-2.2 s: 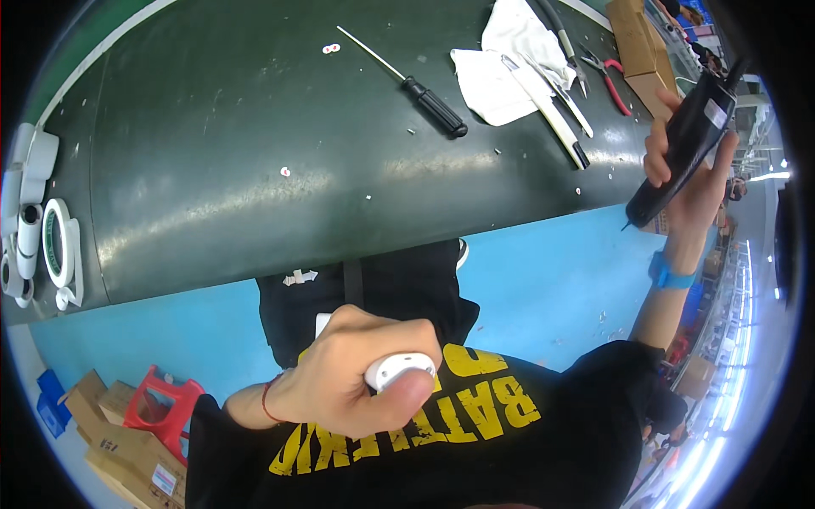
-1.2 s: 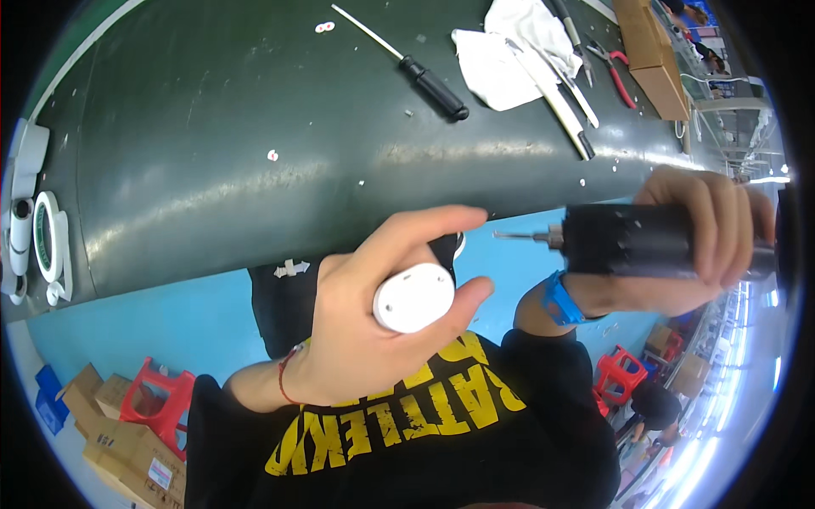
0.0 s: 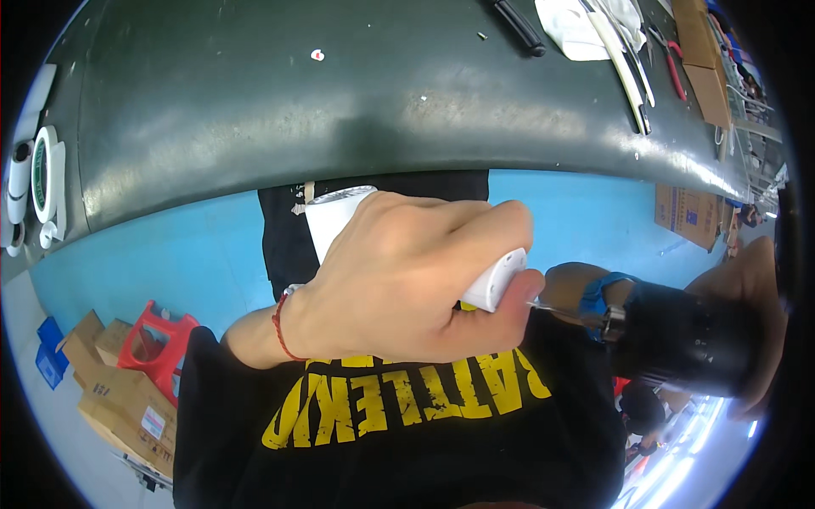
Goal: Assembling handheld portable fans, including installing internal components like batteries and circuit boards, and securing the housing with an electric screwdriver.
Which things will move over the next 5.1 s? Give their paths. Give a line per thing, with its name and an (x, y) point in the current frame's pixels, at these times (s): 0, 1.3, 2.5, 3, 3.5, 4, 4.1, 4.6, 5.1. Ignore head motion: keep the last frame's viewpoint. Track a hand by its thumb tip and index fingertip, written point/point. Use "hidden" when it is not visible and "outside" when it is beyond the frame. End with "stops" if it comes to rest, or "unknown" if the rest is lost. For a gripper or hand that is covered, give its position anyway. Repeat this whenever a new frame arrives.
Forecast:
white handheld fan: (414, 255) (410, 247) (403, 239) (416, 258) (412, 261) (408, 260) (406, 262) (412, 262) (438, 255)
black electric screwdriver: (688, 338) (690, 263) (676, 254) (665, 284) (674, 328) (657, 324) (656, 322) (639, 312) (700, 60)
left hand: (501, 281)/(490, 269) (495, 280)/(469, 259) (494, 237)/(512, 205) (500, 245)/(520, 220) (499, 292)/(496, 271) (504, 294)/(491, 274) (504, 298)/(488, 276) (501, 297)/(492, 276) (180, 141)/(293, 243)

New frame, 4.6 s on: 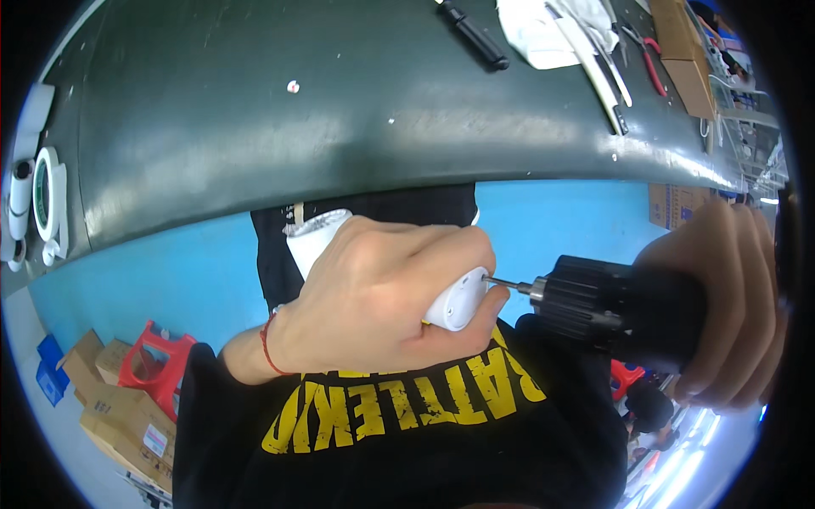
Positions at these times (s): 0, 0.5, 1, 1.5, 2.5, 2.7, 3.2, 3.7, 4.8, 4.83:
white handheld fan: (392, 274) (486, 296) (741, 417) (632, 342) outside (697, 282) outside hidden hidden hidden
black electric screwdriver: (624, 309) (674, 54) (641, 79) (641, 79) (641, 79) (641, 79) (641, 79) (641, 79) hidden hidden
left hand: (478, 303)/(467, 283) (182, 176)/(275, 256) (583, 427)/(607, 402) (555, 382)/(562, 374) (542, 257)/(553, 255) (525, 270)/(543, 261) (370, 172)/(353, 152) (510, 210)/(533, 205) (506, 160)/(498, 162) (510, 164)/(503, 168)
right hand: (714, 406)/(726, 401) (690, 40)/(662, 45) (656, 254)/(543, 230) (644, 377)/(638, 350) (642, 455)/(653, 417) (709, 332)/(706, 247) outside unknown

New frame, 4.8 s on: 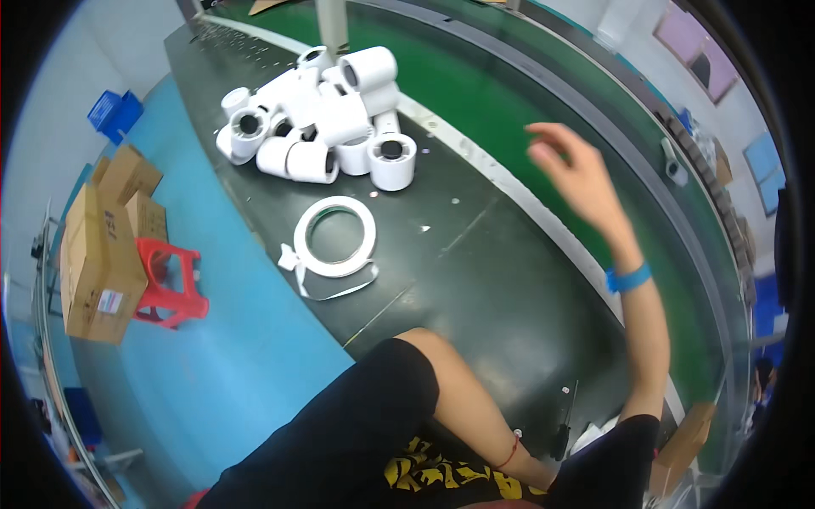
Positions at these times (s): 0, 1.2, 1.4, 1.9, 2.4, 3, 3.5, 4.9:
white handheld fan: (391, 154) (569, 325) (535, 195) stops
white handheld fan: hidden (383, 59) (383, 59) (384, 54) (422, 68) (524, 178) (532, 187) (466, 123)
white handheld fan: hidden (294, 77) (294, 77) (270, 76) (288, 76) (340, 83) (322, 86) hidden
left hand: (522, 460)/(516, 459) (267, 51)/(272, 48) (245, 70)/(243, 76) (287, 95)/(280, 85) (300, 91)/(294, 80) (334, 95)/(325, 85) (319, 126)/(326, 107) (271, 74)/(273, 71)
right hand: (536, 148)/(529, 130) (558, 370)/(592, 321) (477, 224)/(497, 172) (383, 84)/(384, 49) (417, 80)/(419, 63) (466, 153)/(484, 133) (476, 152)/(490, 141) (464, 106)/(472, 95)

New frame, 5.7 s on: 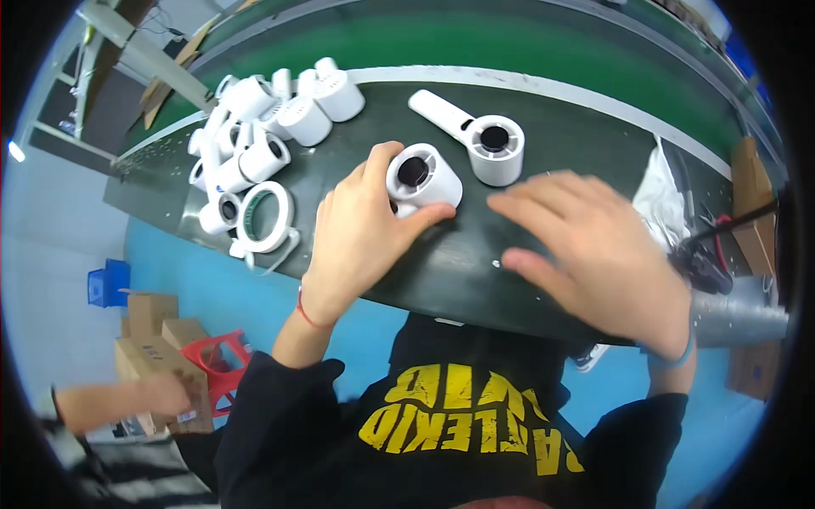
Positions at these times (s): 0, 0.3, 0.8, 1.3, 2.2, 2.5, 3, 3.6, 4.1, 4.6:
white handheld fan: (418, 185) (470, 251) (504, 257) (505, 267) (581, 307) (582, 349) (592, 363) (585, 362) (596, 366) (586, 355)
metal tweezers: hidden hidden hidden hidden (713, 288) (651, 382) (620, 367) (703, 278) (667, 321) (602, 377)
white cloth: (660, 204) (660, 204) (660, 204) (660, 204) (660, 204) (660, 204) (660, 204) (686, 301) (682, 350) (678, 356)
round black fan cap: (413, 172) (452, 217) (475, 237) (471, 249) (526, 311) (541, 330) (565, 347) (550, 344) (567, 345) (563, 343)
left hand: (442, 211)/(403, 155) (501, 237)/(453, 210) (491, 278)/(489, 215) (484, 281)/(484, 226) (539, 302)/(540, 267) (567, 363)/(580, 338) (585, 378)/(592, 356) stops
right hand: (521, 261)/(509, 206) (476, 350)/(498, 267) (518, 296)/(523, 235) (676, 285)/(679, 258) (708, 315)/(711, 296) (651, 398)/(655, 382) (642, 378)/(642, 371) (704, 289)/(712, 276) (688, 360)/(687, 345) (617, 385)/(624, 383)

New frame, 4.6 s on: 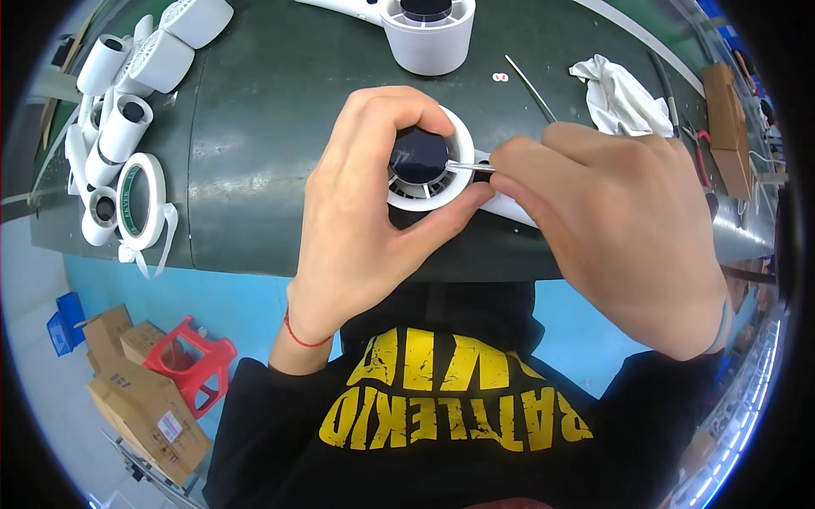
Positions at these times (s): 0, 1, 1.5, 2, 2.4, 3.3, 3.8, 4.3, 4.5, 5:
white handheld fan: (469, 172) (487, 172) (458, 170) (448, 172) (438, 173) (468, 181) (476, 185) (475, 200) (466, 215) (468, 195)
metal tweezers: (474, 167) (718, 108) (547, 168) (510, 170) (486, 163) (540, 112) (564, 90) hidden hidden hidden
white cloth: (624, 102) (639, 79) (522, 163) (513, 153) (503, 161) (552, 129) (627, 50) stops
left hand: (453, 191)/(438, 130) (465, 189)/(445, 131) (471, 195)/(445, 130) (459, 198)/(447, 129) (467, 202)/(445, 128) (437, 188)/(431, 127) (412, 182)/(425, 135) (443, 203)/(416, 118) (441, 218)/(391, 105) (445, 210)/(414, 95)
right hand: (516, 184)/(530, 174) (685, 117)/(686, 98) (569, 188)/(538, 155) (543, 183)/(526, 159) (517, 197)/(509, 180) (619, 132)/(614, 96) (588, 115)/(568, 74) (483, 165)/(432, 131) (490, 158)/(440, 134) (499, 150)/(447, 128)

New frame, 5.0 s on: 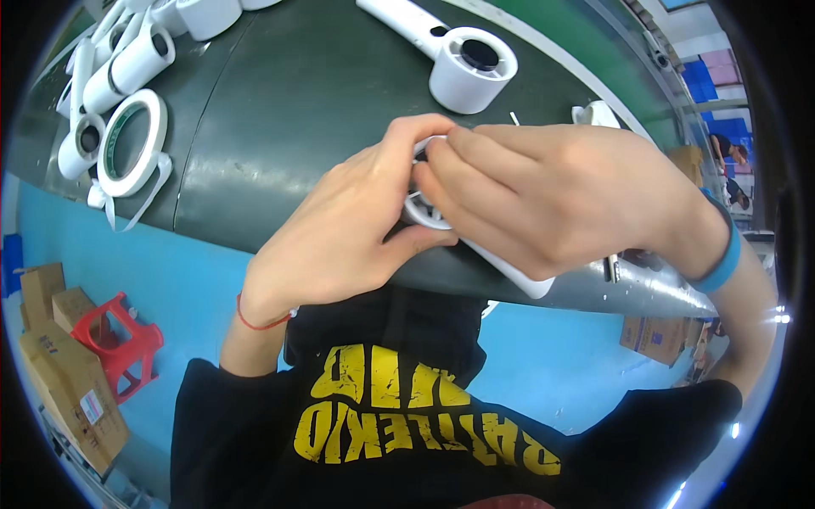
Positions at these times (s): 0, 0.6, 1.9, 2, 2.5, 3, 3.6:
white handheld fan: (469, 223) (458, 237) (469, 222) (474, 224) (506, 45) (509, 60) (516, 85)
round black fan cap: hidden hidden (542, 168) (553, 149) (620, 137) (625, 140) (598, 152)
left hand: (443, 233)/(449, 131) (411, 246)/(426, 145) (427, 232)/(458, 145) (431, 230)/(474, 140) (486, 47)/outside (494, 61)/(489, 20) (497, 56)/(511, 45)
right hand: (501, 192)/(470, 165) (459, 206)/(451, 184) (530, 198)/(532, 139) (542, 173)/(550, 127) (607, 139)/(623, 121) (603, 142)/(630, 124) (577, 161)/(603, 134)

